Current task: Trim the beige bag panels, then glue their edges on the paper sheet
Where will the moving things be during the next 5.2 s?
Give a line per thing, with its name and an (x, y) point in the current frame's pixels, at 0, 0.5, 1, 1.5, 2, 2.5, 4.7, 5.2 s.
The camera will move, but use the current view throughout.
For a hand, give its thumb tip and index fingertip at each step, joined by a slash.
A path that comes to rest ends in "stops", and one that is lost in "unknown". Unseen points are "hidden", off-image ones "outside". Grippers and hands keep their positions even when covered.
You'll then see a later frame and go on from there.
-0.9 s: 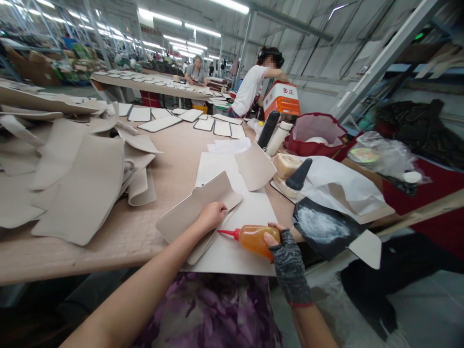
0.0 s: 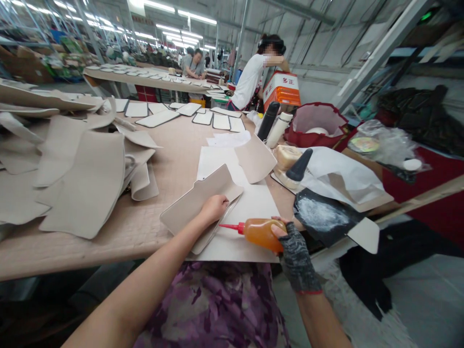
glue bottle with red nozzle: (262, 233) (266, 218) (277, 219) (270, 207) (272, 209) (265, 199) hidden hidden
beige bag panel: (199, 204) (198, 205) (199, 204) (200, 202) (204, 206) (208, 197) (201, 195) (220, 145)
beige bag panel: (87, 186) (87, 186) (87, 186) (87, 186) (87, 186) (87, 186) (87, 186) (84, 199)
left hand: (232, 203)/(228, 205) (228, 203)/(228, 205) (228, 203)/(229, 207) (227, 212)/(234, 210) (221, 194)/(225, 183) (198, 194)/(209, 179) (194, 176)/(202, 166) (148, 174)/(145, 157)
right hand: (274, 227)/(274, 219) (276, 212)/(278, 207) (283, 217)/(269, 220) (278, 212)/(265, 205) (278, 211)/(266, 206) (275, 205)/(259, 200) unknown

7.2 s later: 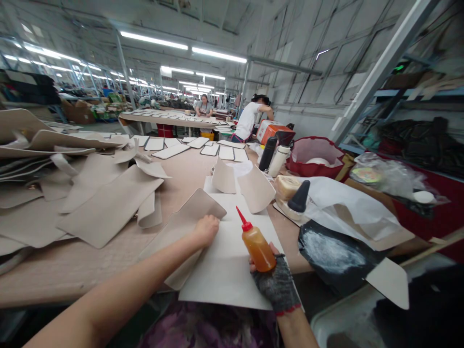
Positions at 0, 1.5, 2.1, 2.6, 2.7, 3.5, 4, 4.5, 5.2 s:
glue bottle with red nozzle: (258, 247) (241, 225) (243, 230) (242, 242) (242, 245) (234, 275) (235, 283) (261, 236) (258, 238)
beige bag panel: (185, 232) (186, 238) (185, 238) (184, 237) (184, 237) (188, 234) (188, 234) (186, 236) (197, 253)
left hand: (219, 232)/(217, 227) (216, 221)/(217, 225) (217, 222)/(218, 224) (219, 222)/(216, 224) (220, 222)/(217, 224) (221, 223)/(218, 224) (221, 223)/(218, 224) (211, 236)/(218, 233) (192, 221)/(186, 205)
right hand: (267, 245)/(260, 247) (245, 226)/(247, 219) (249, 224)/(251, 221) (249, 232)/(251, 231) (249, 234)/(251, 233) (243, 261)/(243, 258) (244, 267)/(243, 265) (267, 241)/(256, 234) (265, 240)/(257, 236)

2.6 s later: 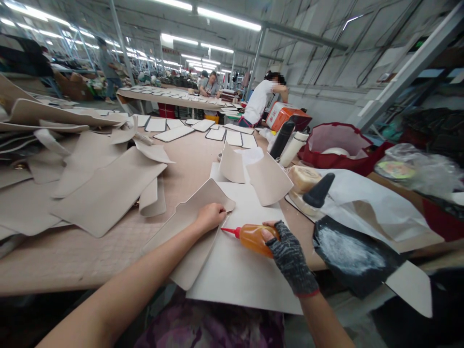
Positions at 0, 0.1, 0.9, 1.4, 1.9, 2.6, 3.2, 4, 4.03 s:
glue bottle with red nozzle: (256, 239) (256, 242) (250, 278) (250, 286) (277, 233) (273, 235) (281, 238) (280, 243) (280, 243)
beige bag panel: (190, 228) (189, 228) (195, 225) (195, 224) (192, 228) (204, 247) (216, 238) (211, 236) (211, 236)
left hand: (228, 213)/(224, 214) (229, 213)/(224, 215) (229, 214)/(226, 215) (230, 214)/(226, 215) (220, 228)/(226, 225) (198, 212)/(191, 193) (228, 221)/(227, 212) (233, 214)/(222, 206) (233, 213)/(223, 206)
right hand: (266, 230)/(266, 227) (266, 232)/(266, 230) (261, 265)/(259, 259) (261, 270)/(258, 266) (284, 239)/(271, 230) (282, 238)/(272, 232) (291, 241)/(275, 232) stops

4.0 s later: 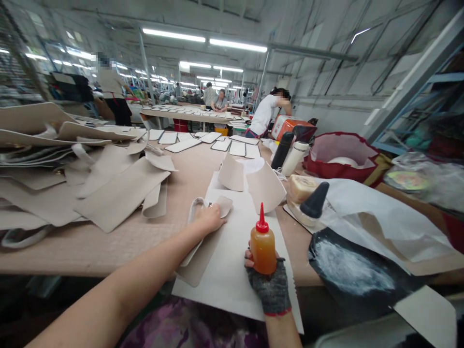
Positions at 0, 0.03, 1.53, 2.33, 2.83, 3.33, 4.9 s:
glue bottle with red nozzle: (263, 248) (263, 249) hidden hidden (260, 244) (288, 268) (280, 249)
beige bag panel: (203, 240) (203, 239) (202, 165) (196, 167) stops
beige bag panel: (161, 161) (161, 161) (161, 161) (166, 152) (214, 231) (212, 227) (207, 222)
left hand: (226, 220)/(217, 212) (226, 219)/(217, 211) (191, 167)/(190, 166) (137, 168)/(149, 160) (213, 271)/(213, 256) (234, 252)/(230, 245) (223, 241)/(225, 245)

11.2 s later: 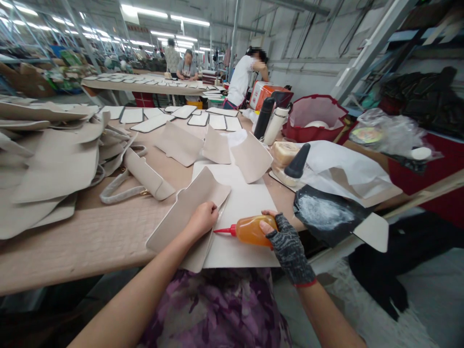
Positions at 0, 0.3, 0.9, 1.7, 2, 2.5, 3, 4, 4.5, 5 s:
glue bottle with red nozzle: (254, 230) (253, 244) (270, 247) (262, 208) stops
beige bag panel: (188, 215) (190, 215) (190, 216) (190, 221) (190, 221) (192, 231) (199, 238) (235, 144) stops
curled beige bag panel with handle: (148, 175) (148, 175) (148, 175) (148, 175) (148, 175) (148, 175) (148, 175) (148, 175) (173, 198) (192, 210)
left hand: (214, 212)/(218, 214) (215, 212)/(218, 214) (217, 212)/(219, 214) (187, 207)/(183, 192) (183, 212)/(185, 209) (173, 228)/(172, 222) (177, 249)/(184, 236) (166, 192)/(154, 176) (125, 215)/(131, 211) (203, 243)/(212, 226)
right hand: (264, 222)/(264, 215) (263, 235)/(262, 225) (284, 236)/(278, 230) (256, 217)/(267, 211) (251, 230)/(253, 218) (220, 210)/(221, 208) (227, 186)/(224, 190) (212, 178)/(217, 178) (190, 200)/(185, 204) (209, 216)/(210, 223)

